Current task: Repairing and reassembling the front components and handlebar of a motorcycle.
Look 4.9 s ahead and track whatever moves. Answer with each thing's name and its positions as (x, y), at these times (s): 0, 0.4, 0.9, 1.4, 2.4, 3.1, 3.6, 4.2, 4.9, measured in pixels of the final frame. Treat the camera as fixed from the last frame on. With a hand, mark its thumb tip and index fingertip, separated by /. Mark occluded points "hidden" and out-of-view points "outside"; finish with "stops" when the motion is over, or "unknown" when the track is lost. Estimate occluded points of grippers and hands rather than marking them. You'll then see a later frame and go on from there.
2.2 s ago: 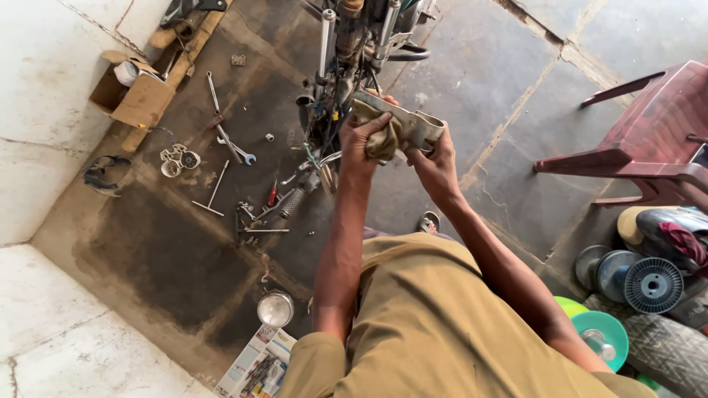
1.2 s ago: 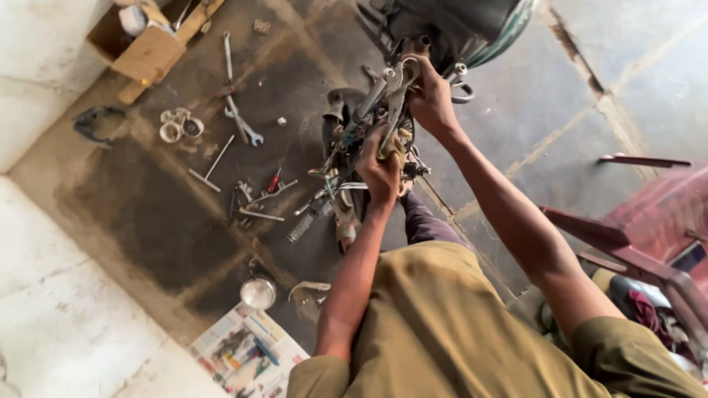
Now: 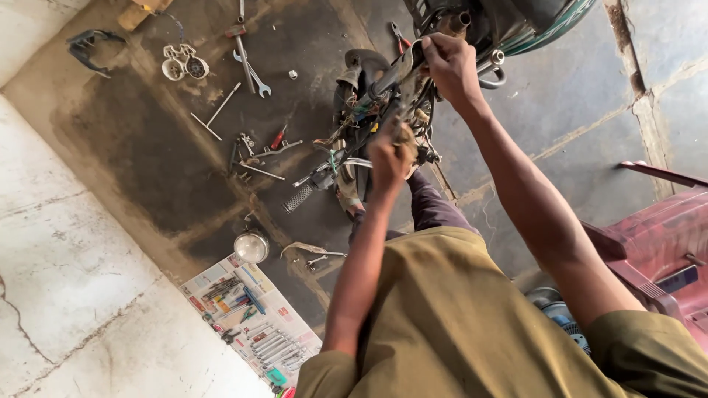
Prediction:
silver metal headlight bracket with holes: (407, 75) (381, 70) (368, 62) (406, 107) (445, 69) (464, 50) (451, 146) (427, 138) (447, 119)
dirty khaki rag: (403, 137) (348, 106) (343, 92) (404, 164) (352, 139) (381, 110) (415, 159) (405, 164) (436, 128)
left hand: (400, 128)/(401, 111) (353, 90)/(359, 84) (334, 64)/(339, 61) (412, 152)/(408, 145) (354, 123)/(346, 110) (395, 95)/(384, 70) (429, 151)/(424, 132) (418, 148)/(411, 142) (477, 88)/(454, 102)
right hand: (423, 39)/(418, 44) (429, 41)/(419, 48) (419, 65)/(403, 72) (421, 64)/(405, 81) (426, 69)/(405, 45) (457, 55)/(432, 36) (464, 116)/(443, 116) (438, 118)/(420, 118) (446, 111)/(430, 115)

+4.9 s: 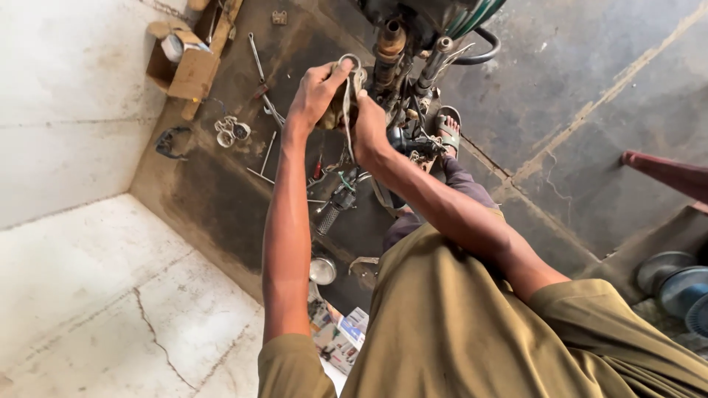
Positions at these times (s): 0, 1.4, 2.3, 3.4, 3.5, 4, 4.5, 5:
silver metal headlight bracket with holes: (351, 99) (340, 107) (360, 87) (390, 121) (390, 121) (383, 127) (387, 137) (398, 132)
dirty khaki rag: (335, 111) (333, 129) (324, 207) (394, 203) (411, 212) (422, 143) hidden hidden
left hand: (348, 62)/(349, 81) (329, 75)/(343, 86) (304, 190)/(313, 183) (380, 187)/(388, 186) (403, 200)/(408, 200) (397, 151)/(371, 135) (375, 136)/(385, 128) (392, 121)/(401, 118)
right hand: (361, 92)/(345, 101) (339, 98)/(338, 103) (363, 73)/(360, 88) (403, 191)/(402, 186) (406, 218)/(408, 214) (427, 130)/(424, 131) (371, 110)/(383, 95) (372, 98)/(381, 91)

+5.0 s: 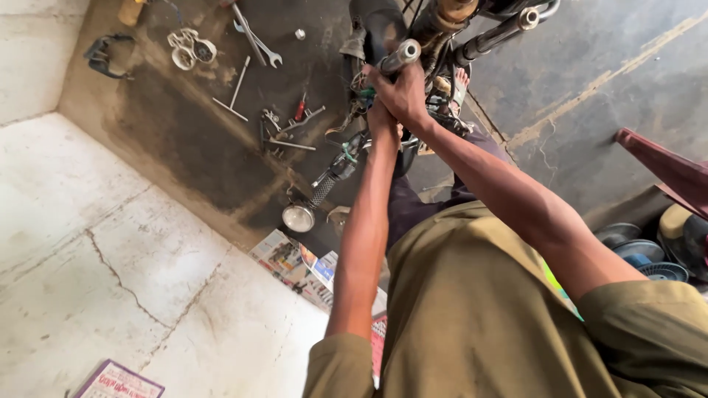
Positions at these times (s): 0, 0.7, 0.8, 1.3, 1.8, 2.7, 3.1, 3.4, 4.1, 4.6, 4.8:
silver metal headlight bracket with holes: (393, 113) (421, 108) (426, 106) (429, 114) (420, 119) (414, 100) (411, 90) (403, 32) (396, 19) (406, 43) (373, 59)
dirty khaki rag: hidden hidden hidden hidden hidden hidden hidden hidden (416, 14) (447, 73) (427, 138)
left hand: (384, 89)/(394, 85) (388, 99)/(409, 107) (386, 100)/(407, 111) (384, 104)/(403, 109) (384, 108)/(390, 106) (400, 69)/(413, 76) (368, 79)/(385, 69) (437, 90)/(400, 70) (417, 111)/(401, 92) (429, 109)/(405, 89) (423, 135)/(402, 118)
right hand: (371, 75)/(383, 65) outside/(385, 61) outside/(385, 58) outside/(388, 60) (428, 11)/(394, 71) outside/(389, 47) outside/(380, 45) outside/(384, 16) outside (461, 46)/(453, 26) (456, 122)/(449, 110)

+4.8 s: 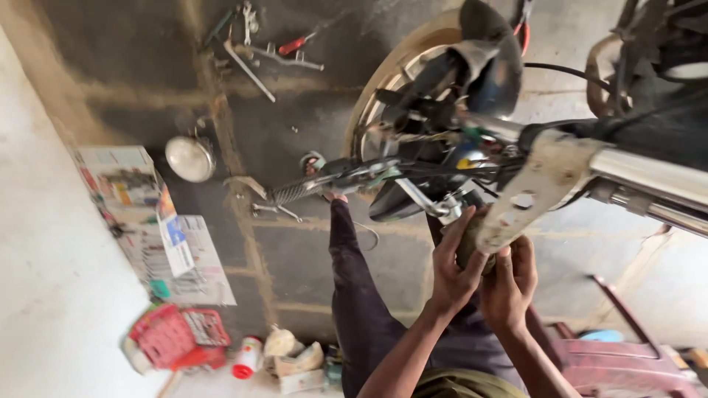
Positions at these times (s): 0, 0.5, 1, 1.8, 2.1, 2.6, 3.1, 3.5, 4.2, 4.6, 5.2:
dirty khaki rag: (476, 243) (308, 278) (254, 280) (239, 235) (242, 227) (234, 220) (318, 231) (567, 146) hidden hidden hidden
red-handled pliers: (522, 28) (522, 28) (522, 28) (522, 28) (522, 28) (522, 28) (522, 28) (522, 28) (522, 28) outside (444, 121)
left hand: (486, 247)/(473, 211) (302, 268)/(310, 259) (236, 273)/(239, 266) (225, 229)/(229, 213) (239, 226)/(244, 213) (238, 218)/(240, 204) (320, 224)/(324, 199) (569, 159)/(604, 81) unknown
right hand: (508, 250)/(503, 230) (314, 280)/(313, 266) (262, 273)/(269, 270) (254, 242)/(253, 229) (247, 234)/(247, 218) (287, 180)/(281, 183) (438, 264)/(431, 256) (468, 279)/(462, 273) (525, 124)/(531, 117) (598, 24)/(613, 11) (506, 136)/(498, 142)

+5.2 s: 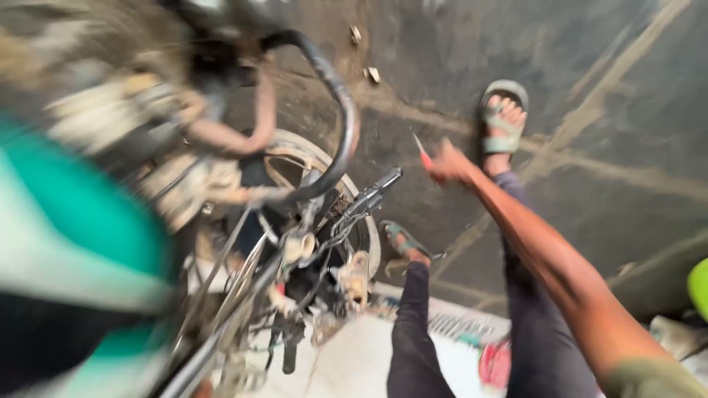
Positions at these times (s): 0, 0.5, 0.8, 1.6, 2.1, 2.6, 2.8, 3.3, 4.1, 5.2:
silver metal headlight bracket with holes: hidden (188, 269) (193, 243) (177, 254) (179, 259) (150, 285) (148, 285) (175, 261) (206, 246) (209, 268)
dirty khaki rag: hidden (189, 309) (235, 297) (188, 304) (197, 306) (200, 310) (198, 309) (204, 307) (216, 309) (196, 346)
red-handled pliers: (426, 158) (441, 275) (320, 275) (268, 237) (244, 218) (218, 229) (215, 236) (234, 239) (320, 251) (297, 257)
right hand: (422, 164)/(435, 164) (384, 355)/(390, 335) outside/(205, 387) (137, 357)/(162, 331) (121, 331)/(146, 319) (125, 330)/(127, 337) (122, 332)/(120, 345) (138, 331)/(155, 329) (237, 336)/(240, 331) (241, 318)/(238, 299)

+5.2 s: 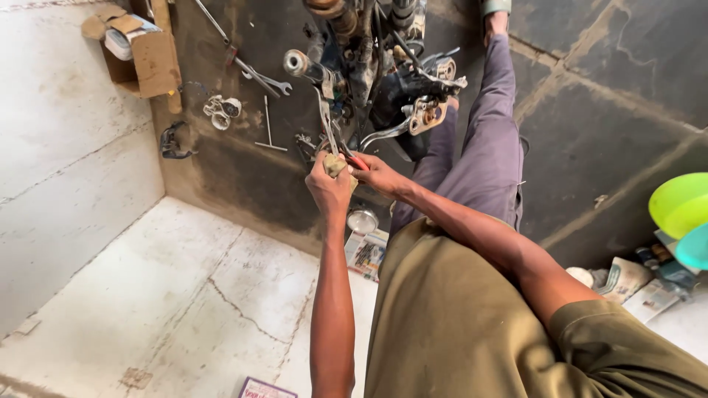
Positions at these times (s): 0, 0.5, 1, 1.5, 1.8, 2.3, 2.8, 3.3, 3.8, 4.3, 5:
silver metal headlight bracket with holes: (325, 113) (325, 113) (321, 124) (323, 130) (315, 130) (325, 108) (331, 96) (298, 86) (312, 59) (270, 81) (284, 101)
dirty khaki rag: (337, 167) (347, 165) (355, 167) (353, 173) (348, 175) (348, 165) (310, 86) (330, 154) (333, 75) (330, 149) (354, 150)
red-handled pliers: (353, 158) (356, 143) (351, 152) (353, 157) (363, 165) (359, 119) (352, 101) (336, 92) (326, 72) (309, 87) (353, 164)
left hand: (343, 156)/(337, 157) (353, 153)/(345, 160) (360, 164)/(348, 163) (359, 166)/(349, 166) (352, 166)/(342, 168) (347, 159)/(338, 142) (319, 83)/(337, 83) (330, 145)/(337, 134) (344, 82)/(345, 79) (333, 154)/(327, 146) (349, 147)/(372, 153)
right hand: (351, 169)/(342, 155) (352, 156)/(343, 154) (348, 168)/(353, 167) (352, 168)/(352, 169) (358, 182)/(357, 183) (344, 145)/(349, 137) (341, 123)/(347, 120) (322, 113)/(330, 112) (316, 98)/(323, 100) (298, 104)/(311, 107) (344, 172)/(348, 166)

